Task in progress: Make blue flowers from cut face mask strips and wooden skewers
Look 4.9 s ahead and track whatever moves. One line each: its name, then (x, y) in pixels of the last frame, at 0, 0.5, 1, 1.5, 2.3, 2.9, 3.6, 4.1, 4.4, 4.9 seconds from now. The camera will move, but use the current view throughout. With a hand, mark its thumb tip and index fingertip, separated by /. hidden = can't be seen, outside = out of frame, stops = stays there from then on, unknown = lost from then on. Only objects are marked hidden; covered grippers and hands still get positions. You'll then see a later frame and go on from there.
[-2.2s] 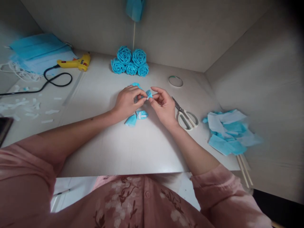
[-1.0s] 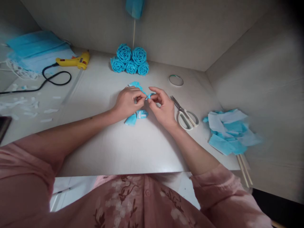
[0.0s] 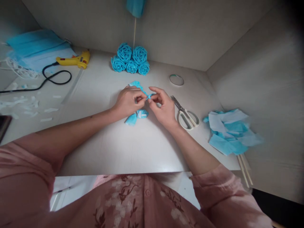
left hand: (141, 100)/(143, 103) (144, 97)/(145, 101) (146, 96)/(144, 99) (144, 95)/(147, 83) (143, 96)/(145, 83) (144, 96)/(147, 84) (145, 98)/(146, 99) (143, 100)/(143, 103) stops
right hand: (147, 99)/(149, 89) (148, 99)/(149, 88) (148, 96)/(151, 86) (149, 98)/(149, 85) (148, 98)/(148, 99) (148, 99)/(149, 103) (148, 98)/(151, 102) (149, 101)/(149, 104) stops

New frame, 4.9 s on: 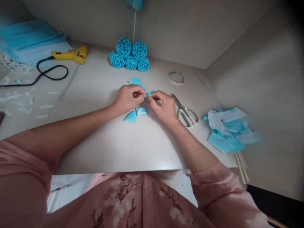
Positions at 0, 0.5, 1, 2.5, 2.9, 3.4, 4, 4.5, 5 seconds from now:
blue mask petal with white tape: (149, 94) (148, 90) (149, 89) (148, 90) (149, 93) (150, 93) (155, 86) (155, 84) (151, 86)
small white tape backing strip: hidden (147, 94) (148, 92) (147, 92) (147, 95) (148, 95) (140, 83) hidden hidden
left hand: (143, 96)/(143, 99) (143, 95)/(143, 96) (143, 90)/(142, 92) (143, 86)/(142, 88) (145, 94)/(145, 97) (144, 96)/(144, 99) (137, 84)/(137, 86) (45, 88)/(42, 98) (68, 79)/(66, 71)
right hand: (150, 98)/(149, 102) (149, 95)/(150, 99) (152, 93)/(152, 97) (150, 93)/(151, 98) (148, 93)/(149, 98) (148, 94)/(150, 99) (159, 88)/(159, 94) (159, 87)/(159, 92) (156, 90)/(155, 94)

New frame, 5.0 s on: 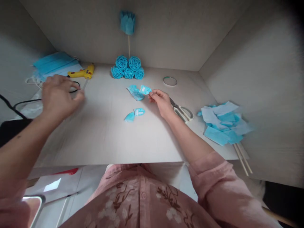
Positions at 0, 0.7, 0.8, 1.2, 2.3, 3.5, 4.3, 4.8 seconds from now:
blue mask petal with white tape: (145, 90) (141, 99) (141, 99) (145, 96) (145, 94) (142, 95) stops
left hand: (81, 90)/(79, 85) (139, 97)/(137, 99) (140, 98)/(137, 100) (134, 89)/(134, 94) unknown
right hand: (149, 92)/(150, 96) (147, 94)/(144, 98) (144, 97)/(144, 100) (148, 96)/(147, 98) (149, 94)/(148, 96) (144, 96)/(143, 96) (144, 97)/(142, 98) (144, 98)/(141, 98)

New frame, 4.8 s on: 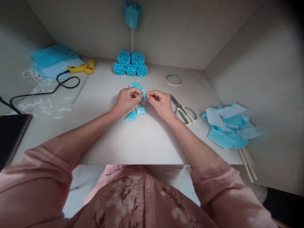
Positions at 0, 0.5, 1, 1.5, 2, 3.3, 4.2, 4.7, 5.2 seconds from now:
right hand: (146, 96)/(143, 97) (146, 96)/(144, 97) (148, 94)/(146, 95) (149, 92)/(147, 92) (148, 94)/(145, 96) (147, 96)/(145, 100) (147, 96)/(145, 99) (147, 95)/(145, 99) (147, 95)/(143, 97)

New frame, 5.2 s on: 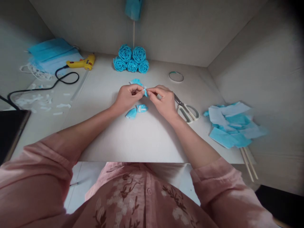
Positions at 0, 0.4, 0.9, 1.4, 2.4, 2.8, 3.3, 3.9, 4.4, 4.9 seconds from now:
right hand: (148, 92)/(145, 94) (150, 91)/(148, 95) (149, 90)/(146, 94) (149, 92)/(147, 96) (150, 91)/(150, 94) (157, 82)/(152, 88) (148, 92)/(150, 95) (149, 91)/(148, 91) (151, 86)/(147, 91) (149, 92)/(150, 95)

